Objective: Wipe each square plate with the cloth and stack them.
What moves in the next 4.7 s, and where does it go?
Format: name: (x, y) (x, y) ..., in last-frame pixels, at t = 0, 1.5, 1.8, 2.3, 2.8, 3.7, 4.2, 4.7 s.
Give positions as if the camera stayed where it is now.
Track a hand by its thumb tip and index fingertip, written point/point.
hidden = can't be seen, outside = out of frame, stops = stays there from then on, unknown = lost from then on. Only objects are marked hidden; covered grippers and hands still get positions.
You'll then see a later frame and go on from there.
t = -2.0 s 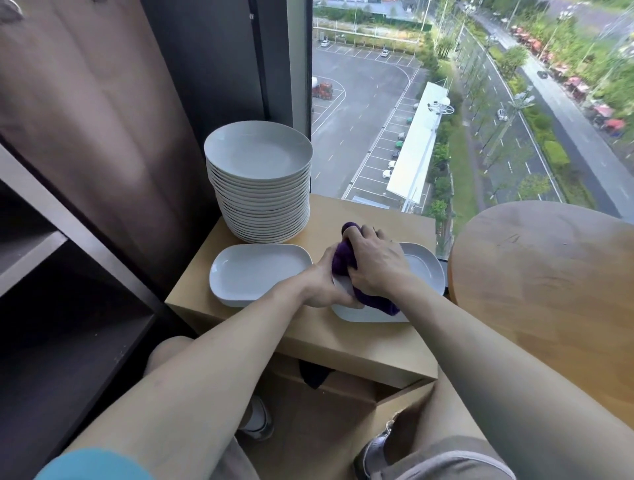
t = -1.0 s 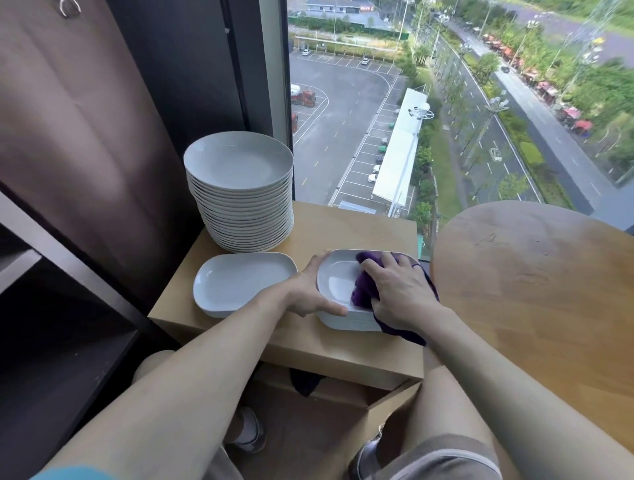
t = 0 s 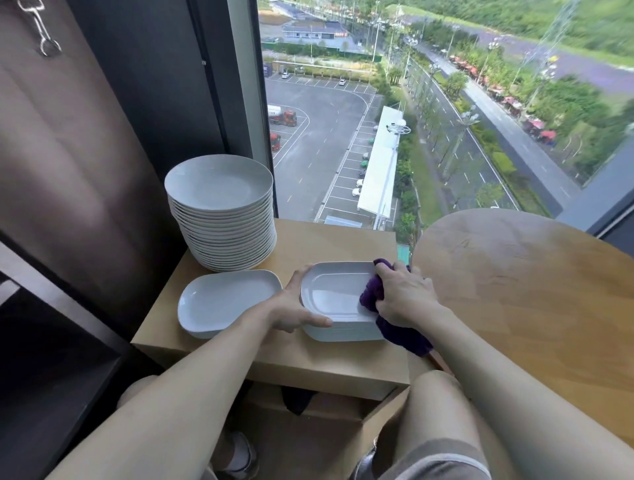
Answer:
purple cloth: (388, 305) (372, 307) (328, 306) (365, 285) (379, 313) (384, 293) (389, 327) (380, 330)
left hand: (329, 323)/(313, 264) (330, 325)/(312, 264) (327, 325)/(311, 269) (329, 324)/(311, 267) (329, 324)/(311, 265) (329, 321)/(313, 265) (318, 297)/(297, 299) (301, 299)/(308, 307)
right hand: (380, 299)/(378, 277) (363, 306)/(358, 280) (321, 306)/(315, 279) (357, 279)/(358, 256) (370, 305)/(366, 284) (374, 283)/(380, 261) (377, 312)/(381, 286) (367, 315)/(372, 290)

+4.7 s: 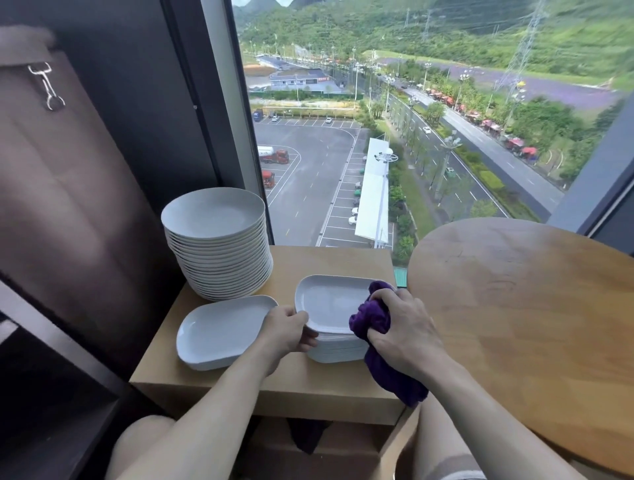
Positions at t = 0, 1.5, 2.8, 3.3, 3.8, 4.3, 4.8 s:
purple cloth: (381, 341) (362, 338) (360, 288) (321, 317) (395, 309) (328, 297) (357, 318)
white rounded square plate: (344, 304) (230, 327) stops
left hand: (300, 319)/(308, 326) (183, 347)/(169, 369) (334, 345)/(307, 286) (336, 349)/(316, 290) (338, 347)/(309, 287) (331, 349)/(308, 289) (338, 347)/(308, 285)
right hand: (367, 327)/(369, 302) (350, 327)/(349, 300) (345, 289)/(349, 268) (323, 325)/(306, 311) (388, 305)/(378, 291) (316, 309)/(316, 284) (348, 324)/(339, 310)

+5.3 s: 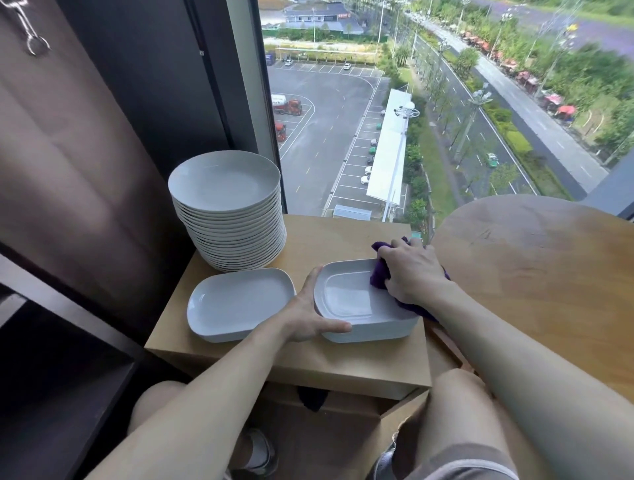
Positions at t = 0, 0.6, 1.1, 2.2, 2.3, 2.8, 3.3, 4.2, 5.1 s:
purple cloth: (392, 275) (342, 304) (408, 291) (409, 292) (407, 288) (342, 281) (391, 291) (430, 296) (421, 307)
left hand: (350, 331)/(326, 265) (348, 331)/(328, 265) (355, 332)/(320, 268) (351, 330)/(322, 272) (348, 330)/(321, 272) (347, 328)/(324, 274) (345, 329)/(320, 274) (318, 304)/(311, 317) (323, 288)/(316, 287)
right hand: (388, 274)/(382, 260) (342, 313)/(331, 289) (392, 283)/(391, 263) (399, 295)/(396, 279) (401, 285)/(398, 270) (324, 301)/(322, 275) (384, 298)/(374, 282) (418, 286)/(421, 266) (410, 296)/(412, 274)

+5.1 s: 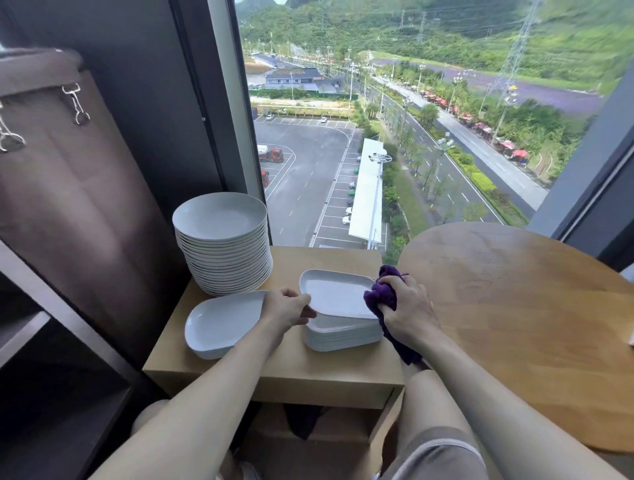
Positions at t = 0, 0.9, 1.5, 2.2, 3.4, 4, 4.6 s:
purple cloth: (388, 311) (335, 315) (341, 325) (344, 324) (326, 290) (329, 316) (367, 284)
white rounded square plate: (344, 294) (223, 298) (232, 316) stops
left hand: (306, 300)/(300, 300) (182, 312)/(182, 306) (184, 337)/(191, 339) (300, 332)/(280, 288) (330, 339)/(315, 292) (333, 337)/(310, 289) (330, 337)/(304, 287)
right hand: (378, 302)/(379, 284) (326, 309)/(323, 289) (330, 318)/(330, 300) (332, 316)/(334, 298) (314, 303)/(313, 274) (330, 321)/(318, 298) (356, 290)/(352, 279)

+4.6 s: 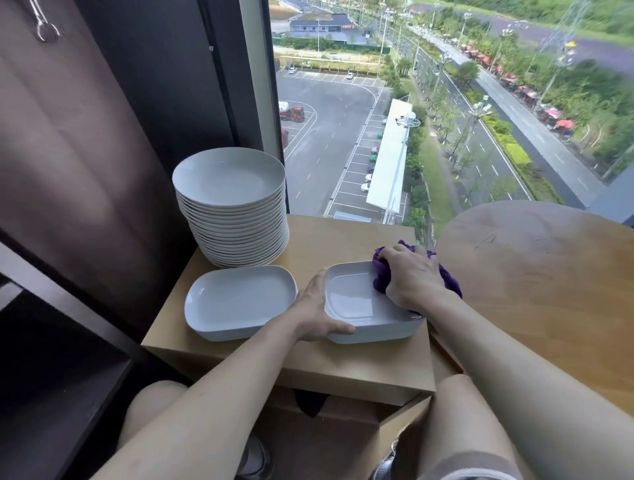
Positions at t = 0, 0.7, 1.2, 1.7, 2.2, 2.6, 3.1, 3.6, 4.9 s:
purple cloth: (401, 271) (361, 304) (400, 283) (339, 293) (419, 319) (402, 278) (352, 284) (419, 314) (391, 316)
left hand: (352, 330)/(324, 267) (355, 333)/(333, 269) (349, 332)/(328, 269) (347, 330)/(332, 276) (348, 331)/(324, 268) (346, 330)/(325, 270) (339, 329)/(333, 272) (346, 332)/(323, 270) (341, 335)/(325, 275)
right hand: (387, 277)/(383, 264) (360, 311)/(352, 292) (405, 276)/(394, 266) (335, 295)/(331, 276) (407, 305)/(398, 299) (375, 277)/(391, 255) (329, 295)/(331, 270) (404, 298)/(405, 284) (376, 306)/(384, 284)

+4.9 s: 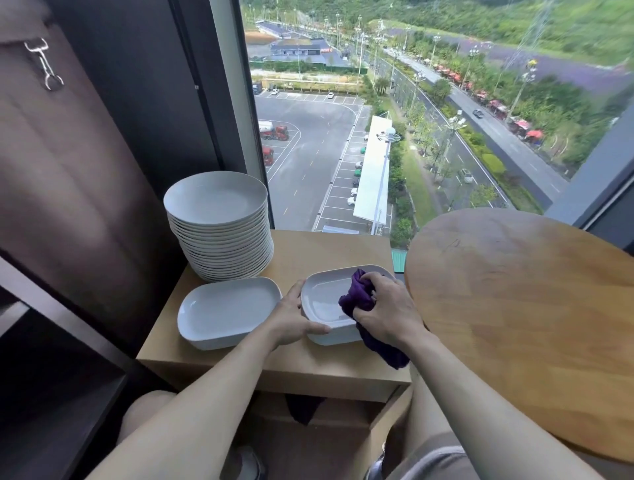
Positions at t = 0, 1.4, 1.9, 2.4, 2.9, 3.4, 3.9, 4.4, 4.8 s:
purple cloth: (367, 315) (328, 318) (323, 328) (369, 327) (390, 316) (377, 288) (319, 296) (364, 306) (370, 298)
white rounded square plate: (350, 296) (269, 289) (225, 308) (233, 309) (227, 307) stops
left hand: (324, 336)/(308, 283) (220, 303)/(204, 308) (169, 317)/(160, 326) (181, 317)/(172, 334) (327, 335)/(294, 276) (331, 333)/(310, 276) (330, 334)/(320, 288) (334, 335)/(312, 282) (327, 333)/(311, 282)
right hand: (353, 307)/(359, 288) (319, 312)/(325, 279) (315, 323)/(320, 289) (355, 317)/(363, 292) (378, 304)/(386, 283) (362, 283)/(371, 265) (317, 300)/(314, 282) (362, 311)/(348, 293) (359, 284)/(366, 269)

